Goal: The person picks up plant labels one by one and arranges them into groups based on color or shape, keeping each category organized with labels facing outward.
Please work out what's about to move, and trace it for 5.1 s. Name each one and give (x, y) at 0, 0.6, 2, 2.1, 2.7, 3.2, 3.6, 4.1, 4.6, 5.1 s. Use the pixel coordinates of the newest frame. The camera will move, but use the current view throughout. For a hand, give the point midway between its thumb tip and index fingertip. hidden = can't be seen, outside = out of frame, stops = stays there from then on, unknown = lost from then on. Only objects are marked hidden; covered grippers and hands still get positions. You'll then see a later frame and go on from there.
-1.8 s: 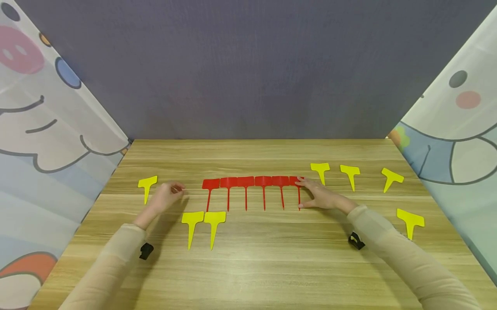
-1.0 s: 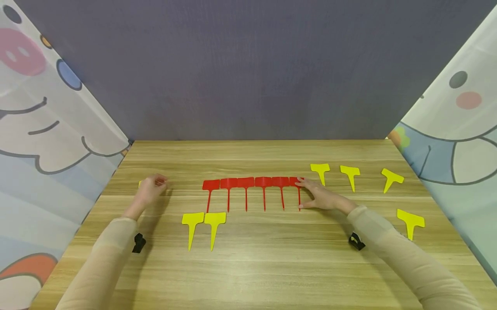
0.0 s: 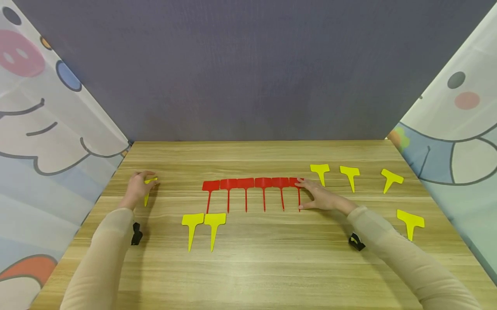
yellow T-shaped plant label: (148, 187) (148, 187) (149, 187) (149, 187) (151, 187) (159, 182) (170, 180) (184, 182) (198, 187) (211, 193)
left hand: (148, 179) (148, 180) (147, 184) (147, 184) (146, 181) (153, 175) (163, 173) (180, 175) (197, 180) (211, 186)

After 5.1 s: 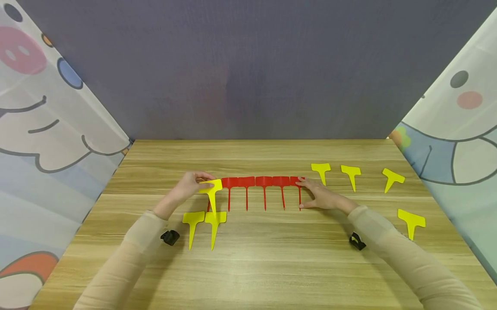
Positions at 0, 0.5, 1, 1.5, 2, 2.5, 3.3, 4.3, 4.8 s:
yellow T-shaped plant label: (212, 191) (221, 198) (228, 207) (232, 214) (235, 218) (238, 220) stops
left hand: (212, 185) (222, 192) (228, 201) (234, 208) (237, 214) stops

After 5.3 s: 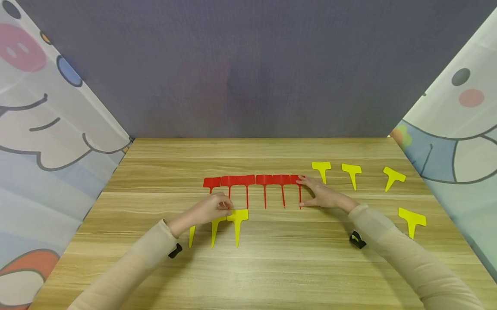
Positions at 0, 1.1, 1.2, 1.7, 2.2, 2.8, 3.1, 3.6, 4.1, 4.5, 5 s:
left hand: (229, 215) (196, 222) (195, 223) (193, 227) (191, 233) stops

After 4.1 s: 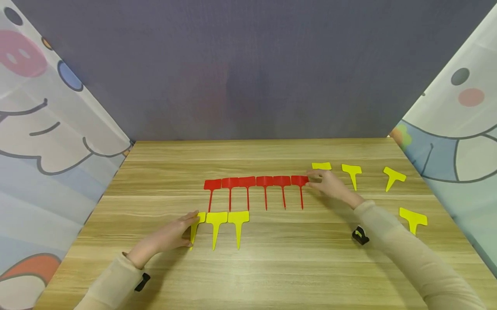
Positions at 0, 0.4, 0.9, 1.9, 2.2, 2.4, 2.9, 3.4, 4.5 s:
right hand: (308, 180) (318, 168) (323, 164) stops

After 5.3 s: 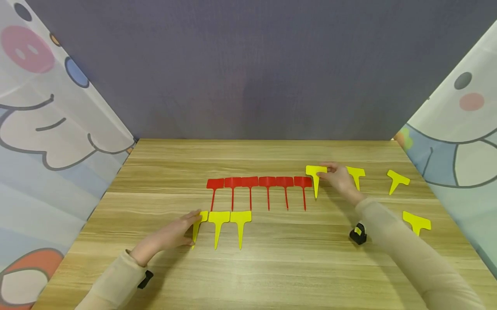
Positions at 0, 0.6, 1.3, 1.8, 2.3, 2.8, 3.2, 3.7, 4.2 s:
yellow T-shaped plant label: (315, 176) (301, 187) (285, 200) (276, 208) (270, 215) (267, 217) (264, 219) stops
right hand: (321, 170) (305, 182) (288, 196) (279, 203) (273, 211) (269, 213) (265, 215) stops

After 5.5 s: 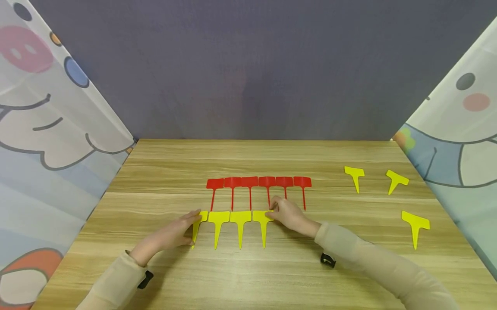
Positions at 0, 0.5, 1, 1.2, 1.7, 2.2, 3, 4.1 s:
right hand: (268, 217) (275, 210) (289, 202) (295, 198) (312, 189) (328, 180) (349, 172) (355, 169)

